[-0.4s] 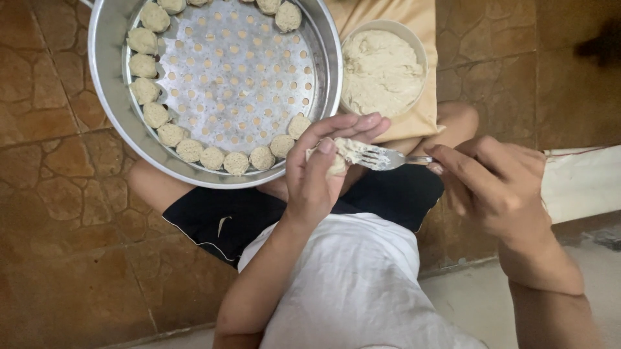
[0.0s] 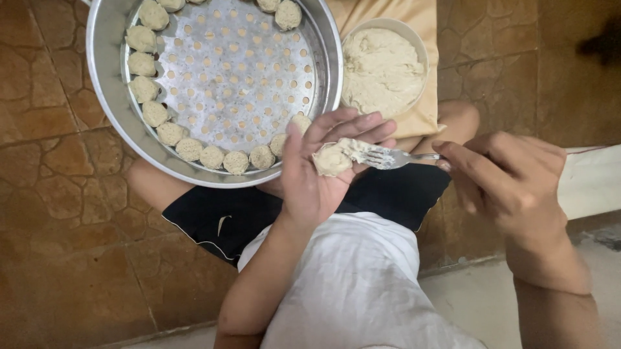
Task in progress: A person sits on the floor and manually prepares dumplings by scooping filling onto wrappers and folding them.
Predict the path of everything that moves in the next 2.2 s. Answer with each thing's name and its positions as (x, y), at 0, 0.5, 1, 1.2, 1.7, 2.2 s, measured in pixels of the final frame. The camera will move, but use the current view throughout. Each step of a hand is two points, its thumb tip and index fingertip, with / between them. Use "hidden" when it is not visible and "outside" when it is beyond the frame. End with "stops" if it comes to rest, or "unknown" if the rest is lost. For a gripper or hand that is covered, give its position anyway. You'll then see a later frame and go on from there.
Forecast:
metal fork: (415, 158) (414, 159) (418, 156) (425, 156) (436, 156) (432, 153)
lump of pale dumpling dough: (334, 158) (334, 156) (342, 156) (353, 159) (346, 160) (347, 156)
left hand: (292, 123)/(352, 112) (330, 140)/(336, 108) (332, 131)/(366, 109) (352, 139)/(366, 118) (310, 127)/(361, 104) (326, 131)/(360, 104)
right hand: (451, 150)/(442, 144) (454, 155)/(438, 144) (467, 137)/(448, 143) (478, 141)/(443, 137) (483, 144)/(452, 137) (486, 159)/(449, 143)

